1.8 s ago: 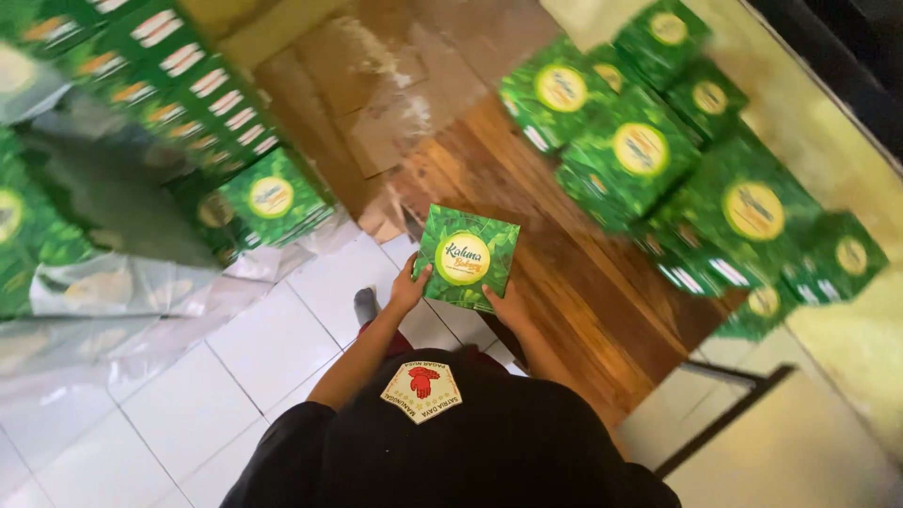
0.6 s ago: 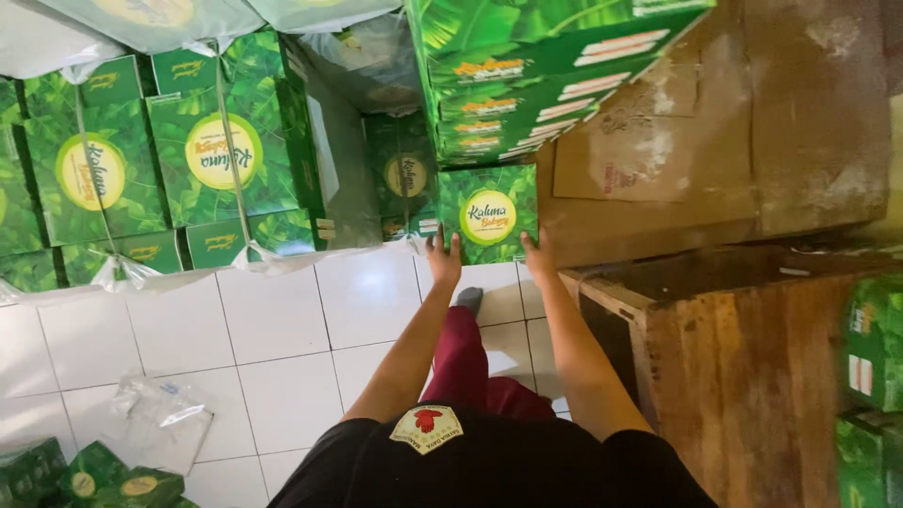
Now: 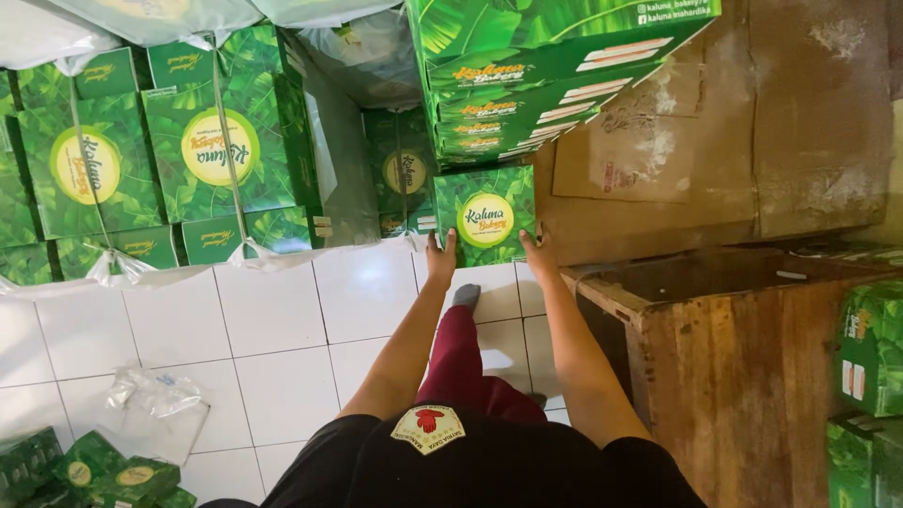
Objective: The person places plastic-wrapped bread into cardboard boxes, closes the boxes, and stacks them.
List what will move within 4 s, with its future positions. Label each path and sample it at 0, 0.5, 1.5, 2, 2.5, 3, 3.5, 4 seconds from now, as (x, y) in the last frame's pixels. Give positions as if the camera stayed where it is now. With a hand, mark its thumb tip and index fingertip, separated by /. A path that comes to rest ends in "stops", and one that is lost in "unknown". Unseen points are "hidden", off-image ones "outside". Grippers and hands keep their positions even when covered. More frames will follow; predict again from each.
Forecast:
green Kaluna Bakery box: (485, 219) (729, 304) stops
left hand: (456, 230)/(433, 230) (445, 248)/(421, 245) (633, 315)/(611, 291) (829, 324)/(793, 295) outside outside outside outside
right hand: (519, 230)/(542, 224) (522, 252)/(545, 242) (693, 463)/(691, 449) outside outside outside outside outside

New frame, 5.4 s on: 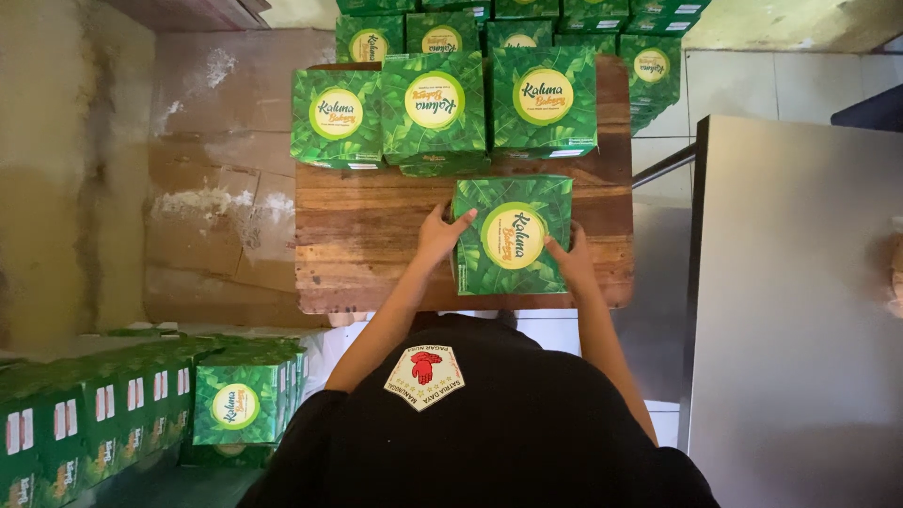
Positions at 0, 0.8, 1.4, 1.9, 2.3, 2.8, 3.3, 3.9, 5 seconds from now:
green Kaluna Bakery box: (514, 237) (512, 242) (547, 241) (564, 243) (555, 245) (454, 211) (452, 196) (441, 192) (462, 210)
plastic-wrapped round bread: (896, 275) (896, 275) (896, 275) (896, 275) (896, 275) (896, 275) (896, 275) (896, 275) outside
left hand: (482, 211)/(448, 207) (500, 221)/(467, 202) (505, 284)/(511, 264) (500, 294)/(504, 280) (495, 309)/(498, 291) (463, 299)/(472, 291) (470, 287)/(467, 273) (469, 259)/(471, 240) (653, 291)/(666, 275)
right hand: (541, 238)/(567, 222) (513, 252)/(536, 216) (594, 262)/(620, 200) (669, 230)/(676, 226) (667, 238)/(669, 236) (507, 136)/(490, 118) (508, 155)/(541, 107) (528, 279)/(551, 255) (902, 332)/(888, 317)

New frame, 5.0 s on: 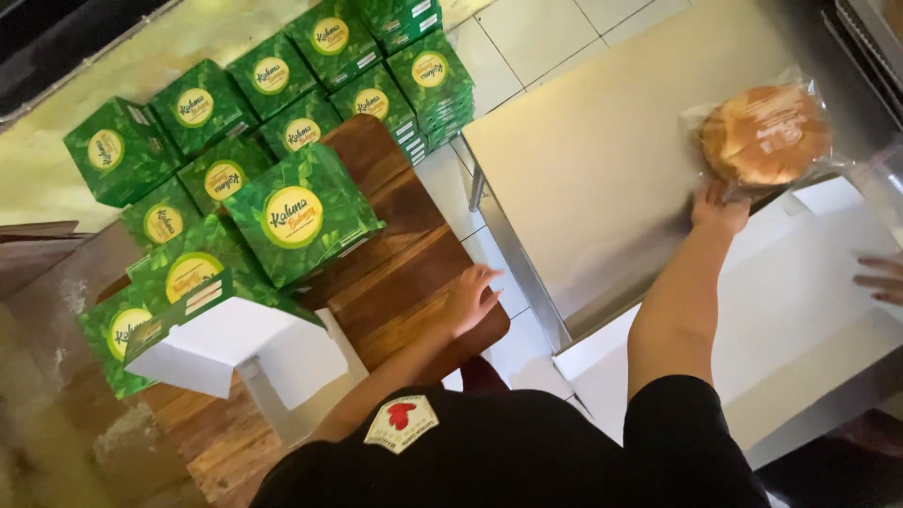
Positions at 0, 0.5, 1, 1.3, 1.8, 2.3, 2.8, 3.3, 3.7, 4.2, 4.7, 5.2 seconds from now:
green Kaluna Bakery box: (268, 350) (268, 350) (268, 350) (268, 350) (268, 350) (285, 280) (302, 276) (308, 311) (311, 335) (302, 333) (305, 330) (331, 334)
plastic-wrapped round bread: (763, 135) (729, 143) (513, 234) (345, 367) (255, 387) (289, 322) (305, 310) (312, 341) hidden hidden hidden hidden
left hand: (500, 293)/(503, 271) (472, 315)/(473, 295) (428, 305)/(423, 285) (371, 314)/(370, 298) (254, 356)/(297, 349) (334, 334)/(297, 315) (304, 326)/(293, 312) (264, 347)/(249, 322) (251, 363)/(253, 358) (281, 354)/(257, 350) (285, 352)/(262, 349) (320, 355)/(293, 368)
right hand: (750, 197)/(737, 188) (707, 187)/(712, 182) (569, 241)/(579, 232) (490, 324)/(483, 307) (341, 273)/(345, 279) (336, 330)/(337, 291) (342, 323)/(343, 297) (376, 283)/(380, 275) (350, 318)/(365, 304) (325, 336)/(343, 307) (329, 333)/(348, 303) (352, 324)/(363, 291)

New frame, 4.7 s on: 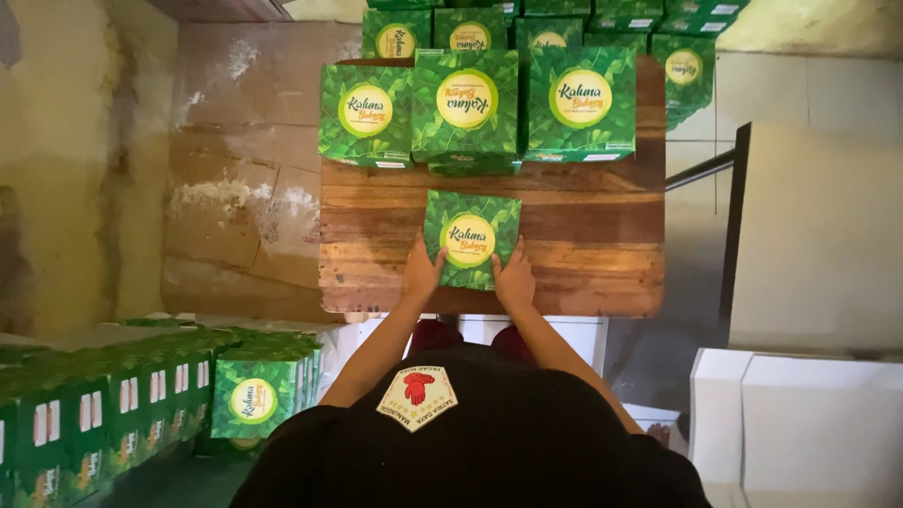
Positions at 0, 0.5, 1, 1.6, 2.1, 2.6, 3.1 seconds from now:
green Kaluna Bakery box: (470, 240) (487, 257) (488, 263) (463, 267) (400, 307) (320, 351) (291, 348)
left hand: (446, 249)/(420, 233) (473, 270)/(438, 265) (473, 296)/(449, 291) (446, 303)/(429, 302) (387, 348)/(375, 349) (331, 396)/(317, 403) (293, 392)/(287, 395)
right hand: (493, 257)/(521, 240) (516, 261)/(536, 237) (514, 266)/(524, 245) (492, 269)/(500, 251) (422, 297)/(427, 271) (332, 327)/(330, 302) (299, 326)/(306, 308)

